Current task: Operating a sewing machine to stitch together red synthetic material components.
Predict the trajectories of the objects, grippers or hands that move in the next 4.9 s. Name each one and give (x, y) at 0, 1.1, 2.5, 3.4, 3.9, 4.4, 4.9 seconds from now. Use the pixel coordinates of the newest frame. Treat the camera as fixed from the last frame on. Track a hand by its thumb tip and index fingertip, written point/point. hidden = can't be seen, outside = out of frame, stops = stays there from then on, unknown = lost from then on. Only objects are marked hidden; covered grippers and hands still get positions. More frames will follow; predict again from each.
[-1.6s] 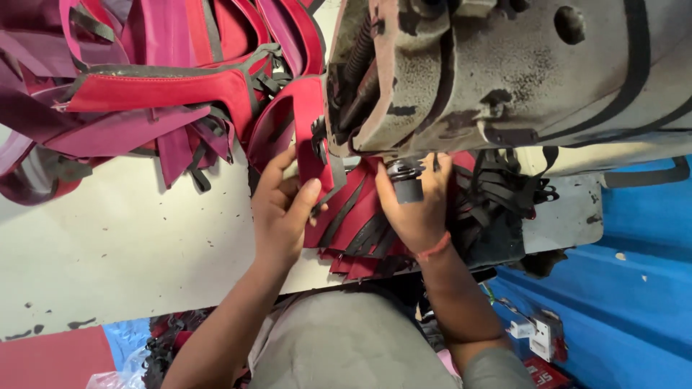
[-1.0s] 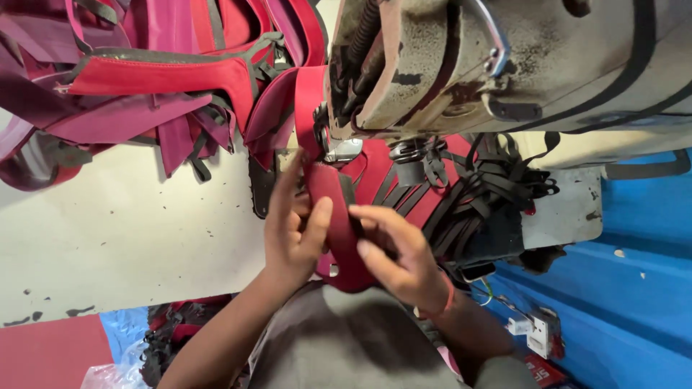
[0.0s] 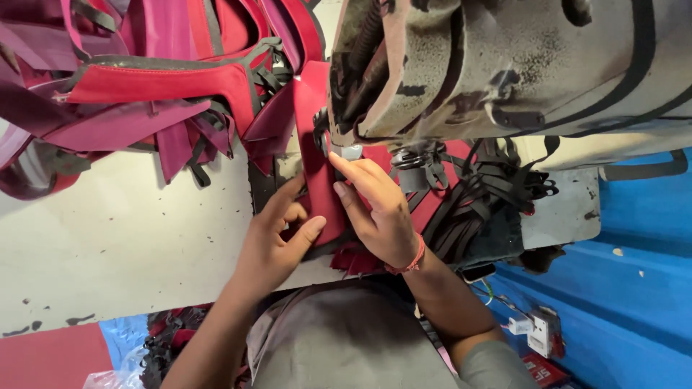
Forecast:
red angled fabric panel with grey edging: (323, 200) (302, 146) (304, 148) (307, 150) (309, 113) (308, 80) (279, 30)
left hand: (319, 225)/(303, 173) (303, 163)/(312, 133) (311, 166)/(314, 151) (314, 177)/(304, 159) (314, 188)/(301, 155) (312, 171)/(301, 137) (379, 216)/(363, 183)
right hand: (340, 186)/(333, 153) (355, 188)/(341, 156) (556, 189)/(598, 165) (337, 195)/(335, 153) (342, 195)/(336, 159) (339, 195)/(337, 157) (370, 219)/(376, 192)

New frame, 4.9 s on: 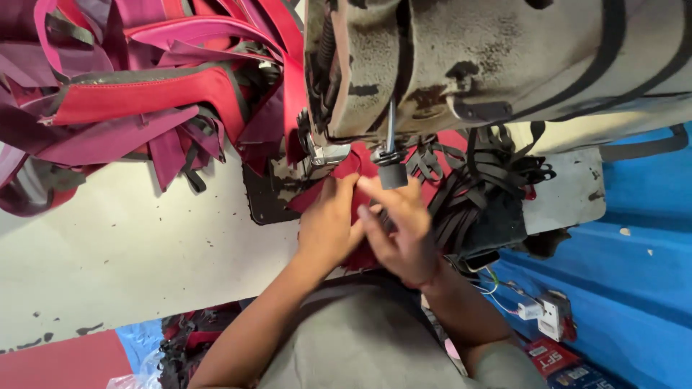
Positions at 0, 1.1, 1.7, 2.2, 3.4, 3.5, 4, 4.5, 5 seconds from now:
red angled fabric panel with grey edging: (357, 189) (392, 213) (331, 224) (315, 206) (295, 126) (293, 122) (290, 149) stops
left hand: (373, 209)/(356, 177) (366, 269)/(374, 251) (310, 188)/(281, 138) (307, 182)/(279, 141) (291, 150)/(278, 99) (289, 142)/(277, 96) (297, 165)/(294, 147) (296, 153)/(298, 142) (290, 163)/(297, 148)
right hand: (360, 212)/(363, 183) (399, 218)/(410, 182) (330, 194)/(322, 155) (324, 186)/(317, 147) (324, 182)/(318, 148) (325, 181)/(318, 148) (337, 186)/(328, 144) (569, 167)/(594, 151) (559, 166)/(589, 141)

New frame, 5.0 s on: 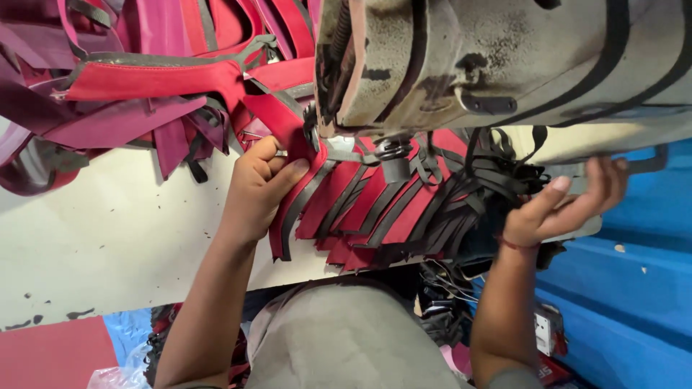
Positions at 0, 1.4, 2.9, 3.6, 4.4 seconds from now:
red angled fabric panel with grey edging: (299, 151) (306, 131) hidden hidden hidden
red angled fabric panel with grey edging: hidden hidden (330, 221) (320, 194) (309, 150)
left hand: (302, 163)/(309, 149) (321, 217)/(304, 186) (319, 197)/(293, 150) (319, 206)/(299, 170) (302, 175)/(295, 129)
right hand: (565, 183)/(595, 160) (334, 184)/(330, 149) (341, 205)/(340, 165) (332, 187)/(328, 151) (330, 196)/(328, 150)

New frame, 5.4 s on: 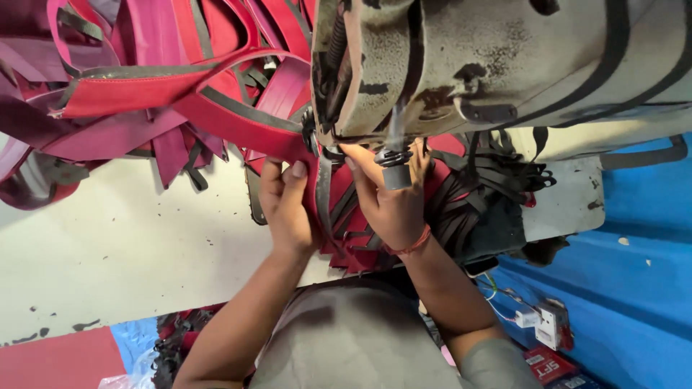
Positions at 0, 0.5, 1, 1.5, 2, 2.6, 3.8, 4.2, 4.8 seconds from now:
red angled fabric panel with grey edging: (299, 151) (296, 143) (293, 152) (306, 156) (293, 151) (291, 109) (239, 92) stops
red angled fabric panel with grey edging: hidden hidden hidden hidden hidden hidden (370, 219) (320, 205) (324, 221)
left hand: (303, 163)/(300, 140) (303, 158)/(288, 167) (303, 166)/(304, 147) (312, 161)/(302, 147) (318, 194)/(294, 161) (312, 197)/(299, 164) (352, 272)/(354, 248) (321, 208)/(311, 188) (310, 177)/(294, 139)
right hand: (355, 161)/(346, 144) (557, 208)/(566, 197) (576, 191)/(606, 158) (346, 225)/(352, 180) (331, 189)/(325, 154) (334, 198)/(330, 162) (388, 220)/(390, 204) (341, 218)/(341, 192) (332, 187)/(328, 154)

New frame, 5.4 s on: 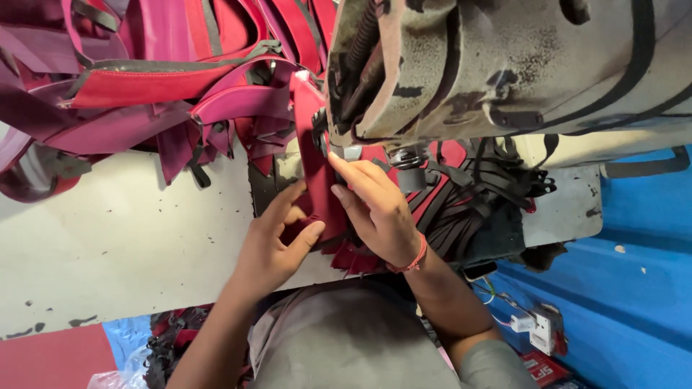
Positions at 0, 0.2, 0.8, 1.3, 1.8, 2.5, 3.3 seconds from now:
red angled fabric panel with grey edging: (323, 200) (321, 194) (309, 142) (299, 145) (307, 150) (297, 148) (302, 145)
left hand: (316, 226)/(301, 180) (313, 214)/(302, 161) (301, 158)/(295, 111) (304, 162)/(307, 141) (310, 170)/(296, 169) (302, 162)/(307, 139) (310, 159)/(299, 137)
right hand: (335, 192)/(332, 155) (336, 193)/(331, 154) (332, 195)/(332, 156) (345, 190)/(343, 157) (375, 201)/(378, 178) (565, 192)/(583, 162) (327, 202)/(334, 155)

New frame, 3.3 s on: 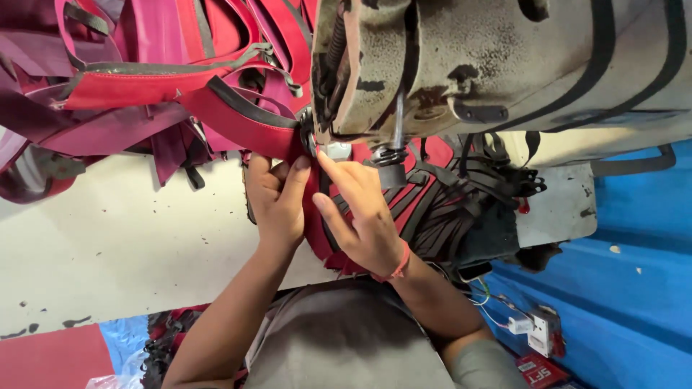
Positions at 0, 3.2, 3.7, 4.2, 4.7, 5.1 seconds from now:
red angled fabric panel with grey edging: (294, 149) (292, 95) (193, 160) (240, 175) (245, 199) (238, 193)
left hand: (303, 163)/(292, 142) (318, 186)/(313, 164) (257, 213)/(252, 203) (275, 250)/(265, 240) (280, 291)/(270, 276) (279, 289)/(269, 274)

